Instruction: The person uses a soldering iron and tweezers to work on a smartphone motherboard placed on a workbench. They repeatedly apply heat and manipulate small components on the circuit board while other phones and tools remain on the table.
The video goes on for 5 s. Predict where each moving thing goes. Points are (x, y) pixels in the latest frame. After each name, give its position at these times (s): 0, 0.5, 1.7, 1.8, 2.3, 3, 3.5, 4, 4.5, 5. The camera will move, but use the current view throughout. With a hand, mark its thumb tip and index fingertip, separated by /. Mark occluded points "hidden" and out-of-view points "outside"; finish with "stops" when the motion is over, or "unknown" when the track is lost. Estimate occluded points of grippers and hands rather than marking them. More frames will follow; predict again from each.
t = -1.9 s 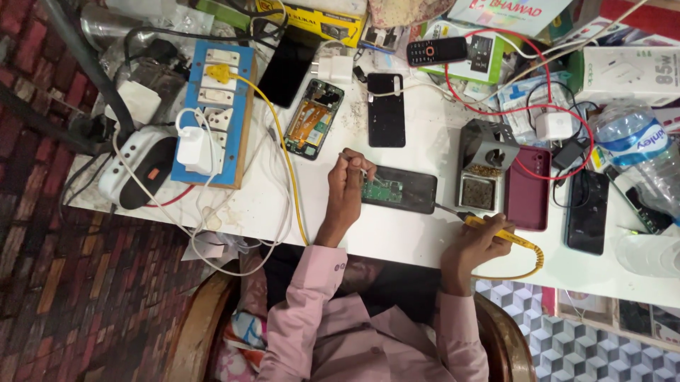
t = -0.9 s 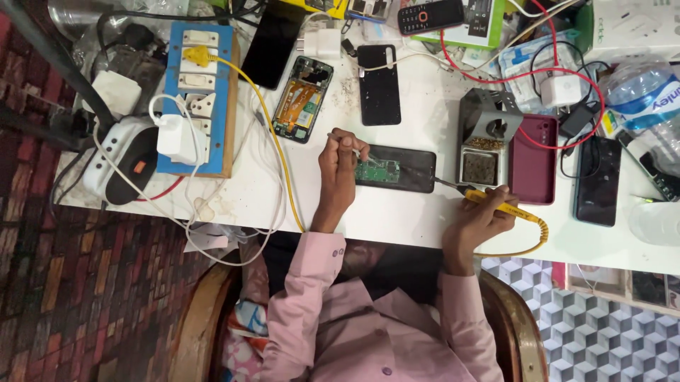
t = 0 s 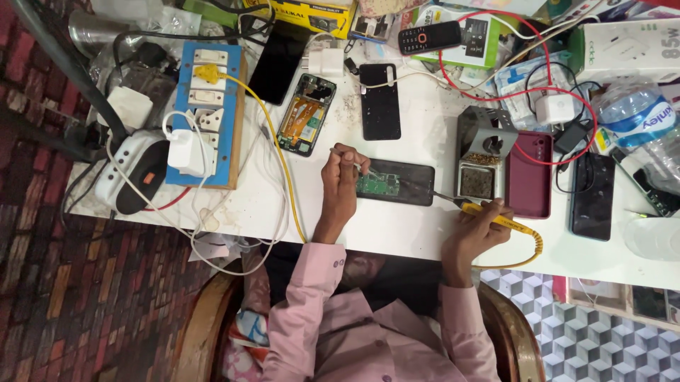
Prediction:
right hand: (501, 202)/(487, 213) (500, 204)/(489, 210) (499, 202)/(489, 209) (503, 204)/(492, 209) (515, 206)/(492, 215) (503, 202)/(493, 214) (495, 204)/(485, 211) stops

